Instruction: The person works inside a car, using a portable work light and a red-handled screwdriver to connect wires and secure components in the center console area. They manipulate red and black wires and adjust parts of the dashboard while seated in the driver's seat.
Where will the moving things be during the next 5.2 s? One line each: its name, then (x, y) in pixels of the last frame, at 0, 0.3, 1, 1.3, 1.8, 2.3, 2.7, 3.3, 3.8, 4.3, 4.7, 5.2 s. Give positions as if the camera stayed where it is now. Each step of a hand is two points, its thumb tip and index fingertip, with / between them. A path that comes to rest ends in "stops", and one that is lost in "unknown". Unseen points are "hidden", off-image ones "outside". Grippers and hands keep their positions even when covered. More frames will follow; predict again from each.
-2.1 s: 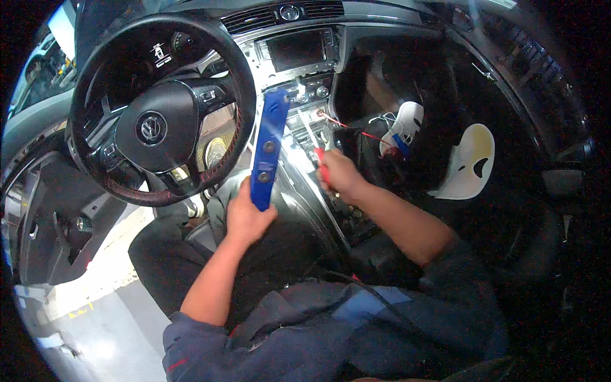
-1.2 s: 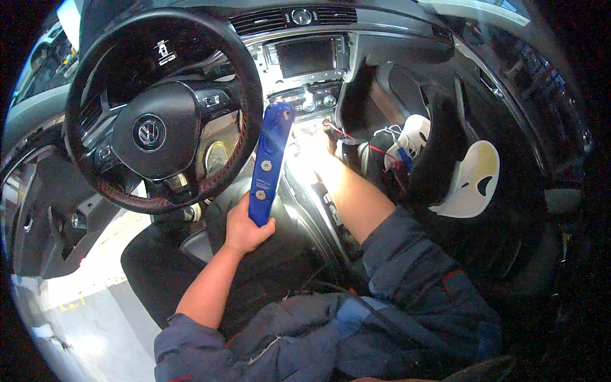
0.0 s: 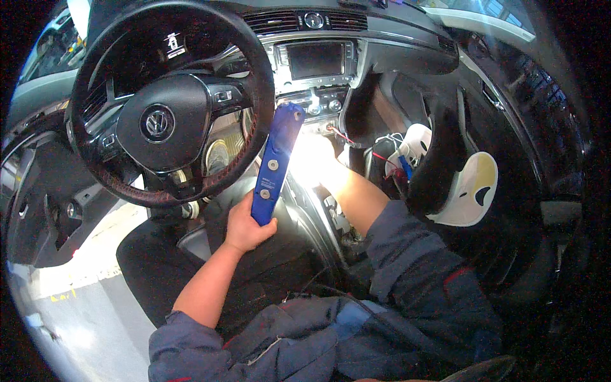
right hand: (295, 156)/(297, 147) (306, 140)/(308, 137) (301, 152)/(303, 143) (300, 151)/(303, 144) (298, 153)/(300, 145) (300, 157)/(297, 142) (302, 163)/(298, 145) (295, 154)/(296, 145) (296, 153)/(302, 147) (302, 144)/(309, 143) (300, 149)/(304, 142) (298, 148)/(302, 141)

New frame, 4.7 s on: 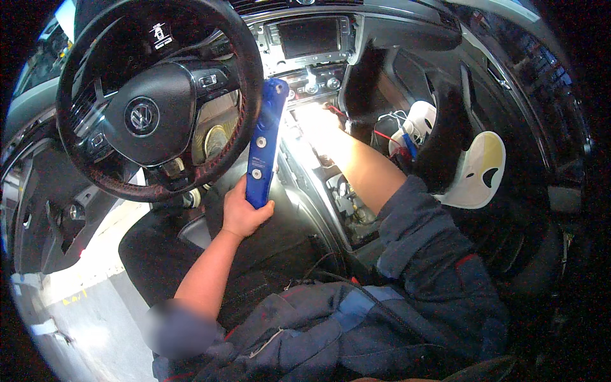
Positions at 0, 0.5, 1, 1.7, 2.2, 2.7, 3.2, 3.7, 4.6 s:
blue portable work light: (264, 143) (263, 144) (264, 143) (274, 139) (381, 66) (380, 70) (375, 74) (364, 80) (349, 102)
red-handled screwdriver: hidden hidden hidden (341, 80) (395, 77) (400, 91) (392, 90) (379, 94) (364, 116)
console storage tray with lighter socket: hidden hidden hidden (319, 107) (306, 121) (298, 129) (300, 125) (312, 129) (330, 127)
left hand: (272, 203)/(258, 176) (271, 202)/(258, 176) (272, 202)/(258, 176) (285, 198)/(266, 172) (357, 125)/(359, 91) (303, 130)/(294, 128) (300, 125)/(294, 123) (314, 127)/(312, 124) (331, 141)/(337, 133)
right hand: (299, 130)/(304, 122) (297, 129)/(301, 122) (299, 129)/(303, 116) (337, 76)/(345, 78) (372, 85)/(378, 75) (390, 109)/(389, 87) (386, 111)/(385, 87) (373, 113)/(373, 95) (353, 132)/(347, 119)

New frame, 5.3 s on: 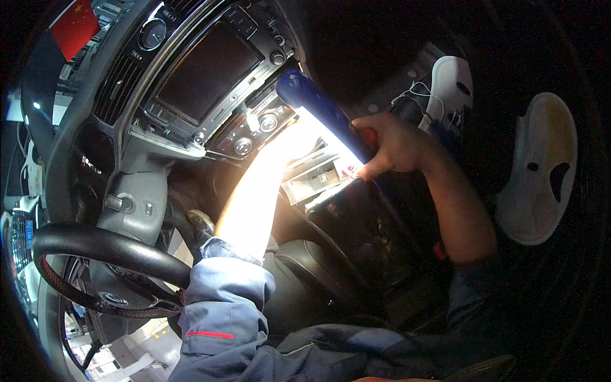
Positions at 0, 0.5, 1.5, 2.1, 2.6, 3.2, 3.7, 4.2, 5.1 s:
blue portable work light: (342, 132) (335, 138) (331, 132) (329, 138) (330, 157) (363, 99) (356, 114) (335, 129) (330, 138)
red-handled screwdriver: (368, 138) (366, 138) (362, 136) (363, 139) (359, 146) (384, 106) (375, 112) (353, 127) (351, 138)
console storage tray with lighter socket: (319, 180) (319, 180) (319, 180) (319, 180) (319, 180) (333, 176) (308, 168) (309, 170) hidden
left hand: (310, 134)/(308, 129) (296, 142)/(301, 135) (305, 134)/(303, 132) (277, 153)/(285, 150) (281, 154)/(286, 143) (320, 170)/(322, 136) (283, 138)/(296, 128) (290, 129)/(302, 123) unknown
right hand: (363, 179)/(346, 146) (362, 181)/(345, 142) (359, 182)/(341, 141) (363, 183)/(343, 145) (360, 178)/(339, 146) (370, 146)/(373, 114) (367, 147)/(367, 129) (342, 163)/(336, 141) (343, 174)/(331, 144)

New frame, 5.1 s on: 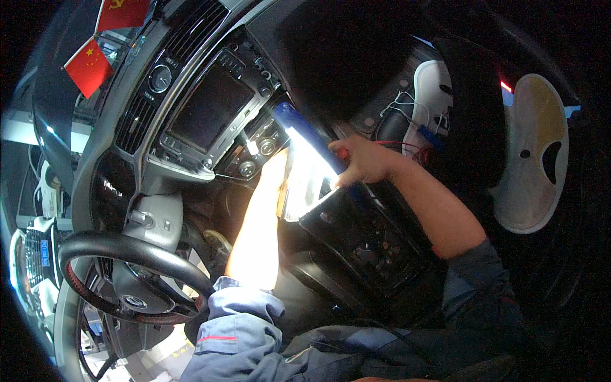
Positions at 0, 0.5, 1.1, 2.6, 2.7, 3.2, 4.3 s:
blue portable work light: (323, 156) (322, 157) (321, 156) (315, 160) (314, 159) (312, 153) (342, 129)
red-handled screwdriver: (342, 154) (342, 158) (341, 158) (335, 161) (334, 161) (331, 157) (359, 127)
console storage tray with lighter socket: hidden hidden hidden (301, 192) (300, 192) (298, 186) (293, 174)
right hand: (336, 187)/(326, 160) (339, 190)/(327, 164) (338, 191)/(324, 166) (332, 193)/(326, 170) (328, 194)/(321, 171) (322, 191)/(320, 173) (344, 155)/(342, 144)

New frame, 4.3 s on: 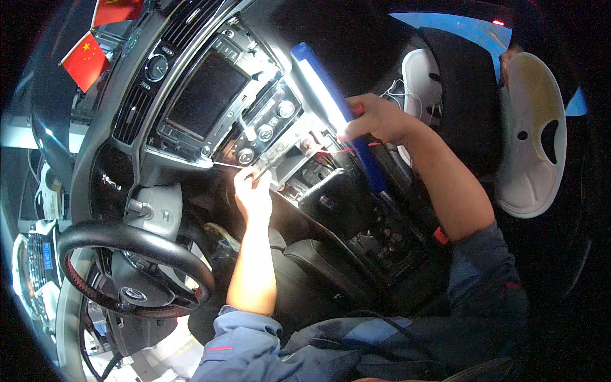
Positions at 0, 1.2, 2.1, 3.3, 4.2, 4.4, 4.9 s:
blue portable work light: (339, 113) (329, 118) (328, 124) (332, 121) (327, 123) stops
red-handled screwdriver: (356, 110) (348, 117) (346, 122) (349, 118) (346, 122) stops
console storage tray with lighter socket: (291, 160) (289, 155) (290, 148) stops
left hand: (268, 174)/(254, 168) (267, 167)/(258, 167) (307, 160)/(305, 155) (302, 159)/(300, 152) (301, 175)/(288, 168) (301, 175)/(289, 166) (304, 162)/(299, 157)
right hand: (342, 138)/(340, 128) (333, 147)/(329, 134) (333, 151)/(332, 140) (337, 147)/(334, 137) (335, 154)/(335, 141) stops

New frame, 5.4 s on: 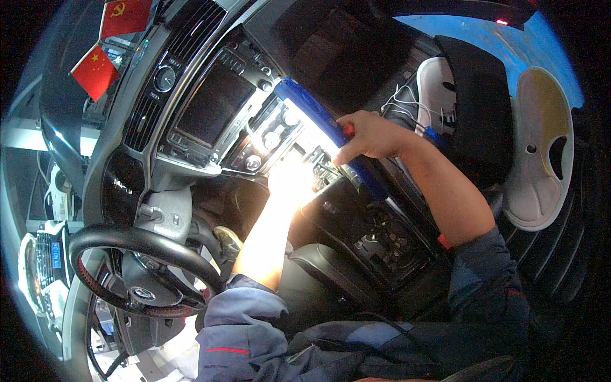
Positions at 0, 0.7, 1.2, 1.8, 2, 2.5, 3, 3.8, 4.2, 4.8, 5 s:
blue portable work light: (330, 133) (224, 196) (261, 201) (290, 186) (289, 189) (273, 184) (269, 186) stops
red-handled screwdriver: (347, 131) (258, 237) (282, 174) (308, 170) (314, 170) (324, 165) (322, 164) (319, 159) (319, 160) (318, 148) (312, 149)
console storage tray with lighter socket: (296, 155) (278, 173) (260, 192) hidden hidden hidden hidden hidden hidden hidden hidden
left hand: (313, 168)/(300, 161) (316, 250)/(290, 219) (279, 204)/(264, 196) (294, 207)/(285, 188) stops
right hand: (340, 161)/(338, 148) (229, 263)/(251, 210) (258, 169)/(277, 166) (301, 168)/(305, 165) (304, 164)/(310, 160) (310, 162)/(321, 156) (308, 161)/(318, 158) (305, 155)/(320, 145) (308, 155)/(320, 147) (309, 146)/(322, 135) (304, 149)/(314, 135)

